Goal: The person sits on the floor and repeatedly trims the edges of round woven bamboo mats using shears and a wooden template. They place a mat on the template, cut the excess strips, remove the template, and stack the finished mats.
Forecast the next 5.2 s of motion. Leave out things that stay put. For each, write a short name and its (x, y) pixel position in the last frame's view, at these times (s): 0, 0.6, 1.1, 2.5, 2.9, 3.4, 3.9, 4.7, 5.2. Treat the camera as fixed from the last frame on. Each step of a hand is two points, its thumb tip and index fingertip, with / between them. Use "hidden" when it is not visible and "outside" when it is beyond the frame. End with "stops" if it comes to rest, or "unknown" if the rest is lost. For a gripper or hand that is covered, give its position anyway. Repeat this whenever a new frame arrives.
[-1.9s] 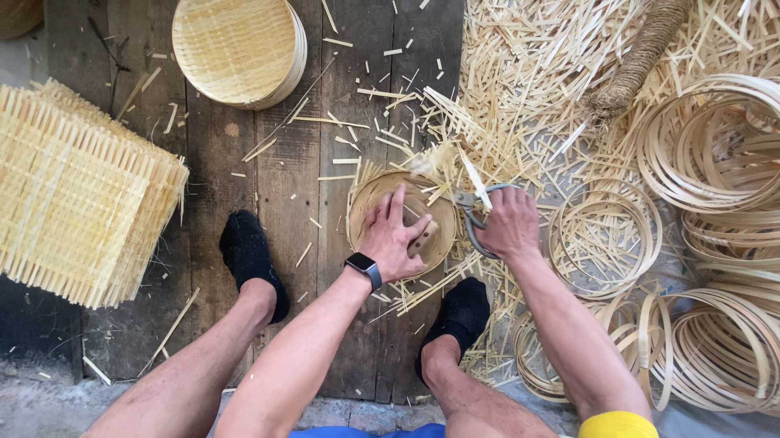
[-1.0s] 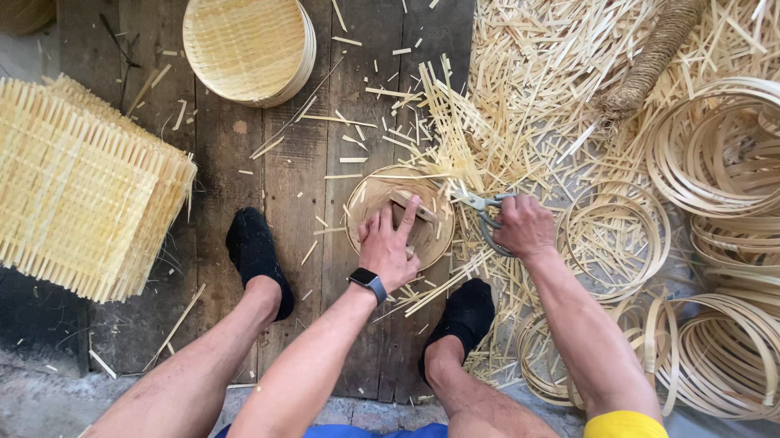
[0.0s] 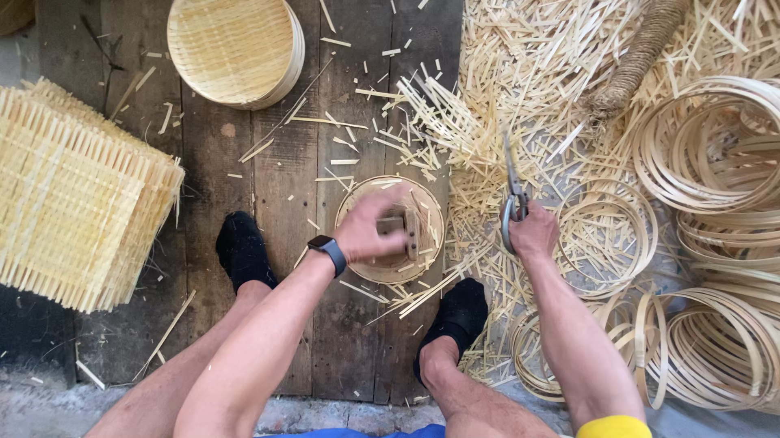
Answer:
round wooden template with handle: (391, 230) (412, 244) (405, 248) (444, 241) (473, 250) (486, 248) (452, 246) (410, 243) (410, 243)
round rimmed woven bamboo mat: (390, 230) (412, 241) (406, 248) (446, 220) (375, 223) (364, 216) (341, 191) (226, 15) (235, 23)
left hand: (401, 234)/(405, 183) (430, 191)/(424, 186) (370, 226)/(366, 218) (419, 238)/(419, 215) (333, 186)/(338, 210) (412, 256)/(409, 234) (355, 236)/(364, 226) (247, 90)/(256, 75) (254, 95)/(266, 82)
right hand: (506, 209)/(521, 215) (454, 224)/(457, 226) (455, 255)/(453, 254) (434, 246)/(431, 225) (504, 264)/(482, 237) (513, 264)/(498, 244) (441, 270)/(495, 221) (467, 262)/(470, 256) (467, 265)/(470, 259)

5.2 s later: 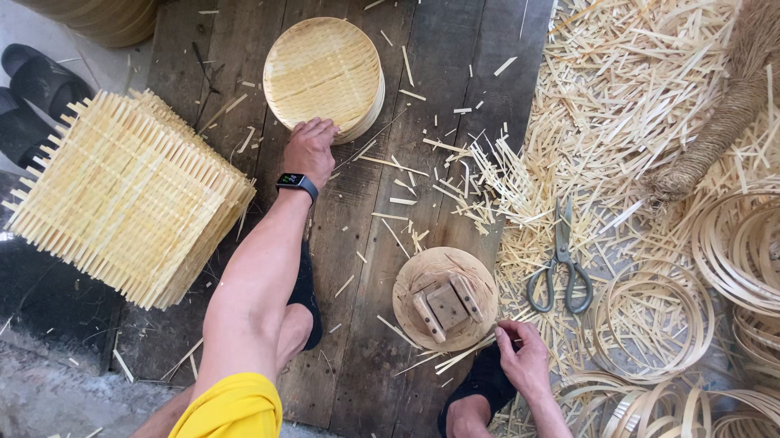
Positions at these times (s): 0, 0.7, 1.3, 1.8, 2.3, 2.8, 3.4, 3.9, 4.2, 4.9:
round wooden template with handle: (445, 299) (444, 299) (473, 258) hidden hidden hidden hidden hidden hidden hidden
woven bamboo mat: (116, 198) (116, 198) (126, 195) (421, 235) (430, 262) (414, 254) (437, 271) stops
thin bamboo hoop: hidden hidden hidden hidden hidden (665, 330) (615, 340) (509, 317) (489, 298) (483, 333)
left hand: (324, 138)/(337, 128) (254, 190)/(209, 142) (162, 230)/(152, 204) (391, 321)/(419, 303) (380, 267)/(367, 249) (375, 264)/(358, 240) (468, 250)/(484, 240) (433, 250)/(426, 273) (414, 255)/(415, 283) (405, 240)/(400, 271)
right hand: (499, 330)/(502, 325) (422, 335)/(469, 279) (521, 298)/(501, 280) (504, 293)/(481, 284) (480, 298)/(488, 284) (600, 317)/(628, 316) (726, 406)/(714, 398) (620, 303)/(611, 336) (589, 308)/(571, 309) (605, 294)/(575, 327)

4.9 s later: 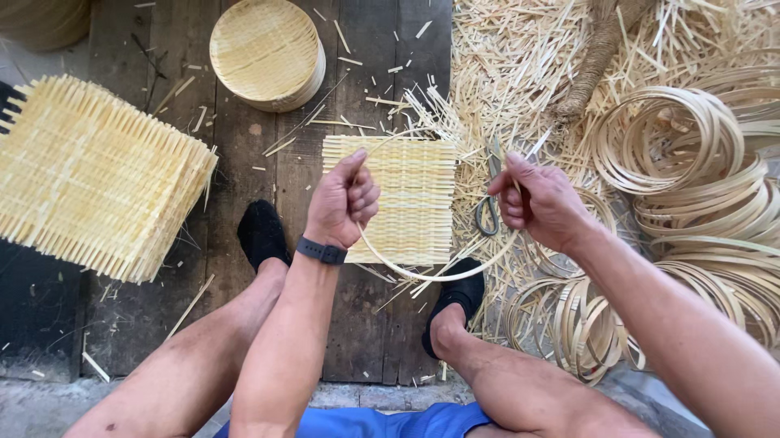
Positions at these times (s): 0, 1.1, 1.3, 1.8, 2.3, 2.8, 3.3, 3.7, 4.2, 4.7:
woven bamboo mat: (389, 200) (389, 200) (389, 200) (389, 200) (389, 200) (400, 183) (392, 199) (387, 198) (390, 200) (404, 203)
thin bamboo hoop: (434, 213) (391, 206) (389, 208) (391, 209) (387, 216) (396, 196) (393, 207) (388, 206) (391, 207) (399, 207)
left hand: (357, 152)/(358, 179) (339, 204)/(333, 197) (340, 205)/(333, 198) (340, 206)/(334, 202) (339, 209)/(332, 204) (386, 155)/(386, 153) (385, 152)/(384, 158) (381, 154)/(370, 154) (374, 158)/(370, 173) (385, 241)/(389, 225)
right hand: (513, 155)/(499, 190) (442, 204)/(447, 197) (441, 203)/(446, 196) (441, 206)/(447, 198) (427, 213)/(437, 199) (365, 250)/(359, 212) (402, 155)/(403, 161) (388, 145)/(399, 166) (402, 138)/(407, 147) (516, 233)/(520, 230)

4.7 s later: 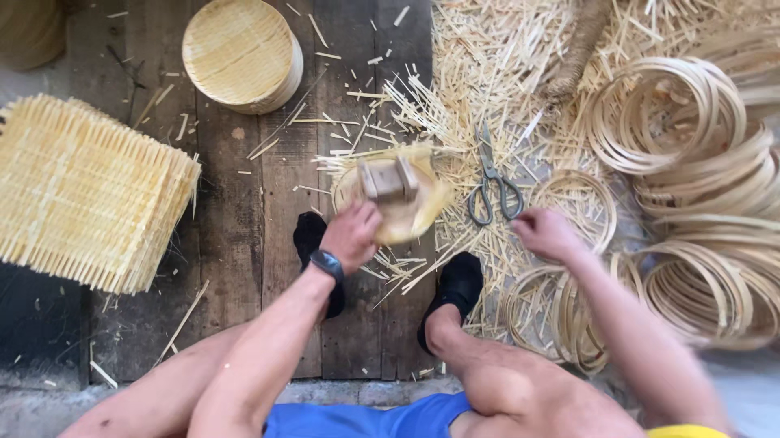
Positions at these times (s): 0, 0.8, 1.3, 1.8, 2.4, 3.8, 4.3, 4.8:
large metal shears: (490, 174) (489, 209) (455, 204) (455, 200) (448, 191) (461, 187) (452, 188) (459, 190)
round wooden template with handle: (388, 191) (385, 201) (394, 207) (396, 209) (393, 205) (399, 204) (399, 207) (394, 201)
woven bamboo mat: (388, 196) (385, 204) (395, 209) (396, 211) (392, 208) (397, 204) (397, 208) (394, 201)
left hand: (375, 234)/(376, 217) (414, 216)/(377, 165) (412, 232)/(399, 176) (404, 242)/(410, 180) (409, 229)/(380, 173) (409, 234)/(399, 174) (395, 244)/(412, 180) (390, 229)/(405, 171)
right hand: (514, 221)/(519, 217) (479, 242)/(489, 231) (465, 227)/(485, 209) (473, 202)/(486, 202) (470, 206)/(487, 192) (464, 198)/(486, 186) (472, 197)/(485, 190) (475, 195)/(483, 193)

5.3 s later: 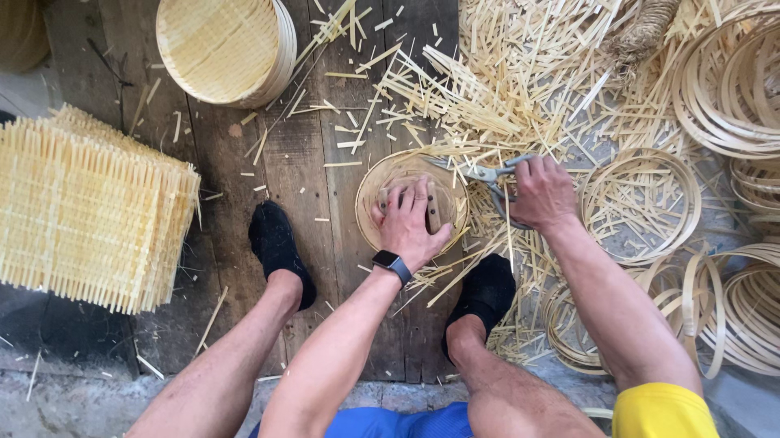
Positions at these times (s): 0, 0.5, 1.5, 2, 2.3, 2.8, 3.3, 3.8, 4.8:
large metal shears: (486, 174) (476, 168) (577, 79) (531, 149) stops
round wooden template with handle: (412, 207) (415, 210) (415, 210) (420, 212) (419, 221) (419, 212) (419, 212) (428, 198) (533, 195)
woven bamboo mat: (412, 207) (415, 210) (414, 212) (419, 212) (418, 221) (419, 212) (419, 213) (428, 198) (395, 186)
thin bamboo hoop: (412, 207) (415, 210) (414, 212) (419, 212) (418, 221) (419, 212) (419, 213) (428, 198) (395, 186)
left hand: (447, 233)/(426, 174) (428, 250)/(446, 201) (433, 245)/(450, 211) (421, 157)/(415, 148) (437, 166)/(431, 161) (385, 173)/(378, 164) (370, 193)/(369, 190) (397, 225)/(404, 228) (344, 155)/(350, 175)
right hand: (508, 180)/(523, 172) (501, 184)/(523, 165) (555, 110)/(577, 123) (491, 193)/(505, 178) (463, 201)/(466, 201) (465, 224)/(468, 221) (469, 227)/(467, 225) (469, 227)/(467, 225) (539, 211)/(552, 188)

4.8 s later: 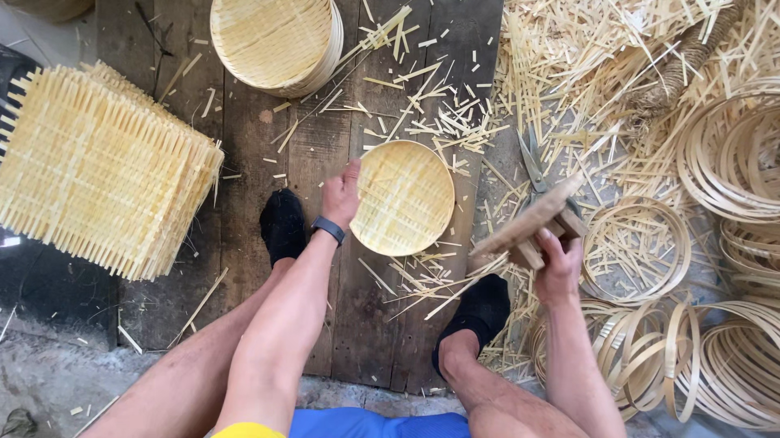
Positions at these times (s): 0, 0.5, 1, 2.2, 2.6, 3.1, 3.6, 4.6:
round wooden template with handle: (531, 221) (518, 222) (521, 217) (425, 203) (428, 199) (423, 194) hidden hidden
woven bamboo mat: (400, 198) (403, 181) (257, 12) (271, 4) stops
thin bamboo hoop: (400, 198) (403, 181) (257, 12) (271, 4) stops
woven bamboo mat: (95, 172) (95, 172) (95, 172) (95, 172) (89, 174) outside (431, 207) (440, 202)
left hand: (359, 160)/(360, 181) (403, 241)/(419, 220) (270, 93)/(280, 75) (343, 191)/(336, 167) (159, 202)/(104, 175) (10, 180)/outside (414, 275)/(418, 244) (355, 176)/(312, 148)
right hand: (536, 237)/(548, 219) (505, 225)/(556, 202) (506, 223)/(560, 197) (474, 214)/(458, 215) (474, 227)/(460, 238) (485, 231)/(473, 233) (484, 228)/(490, 217) (650, 261)/(649, 260)

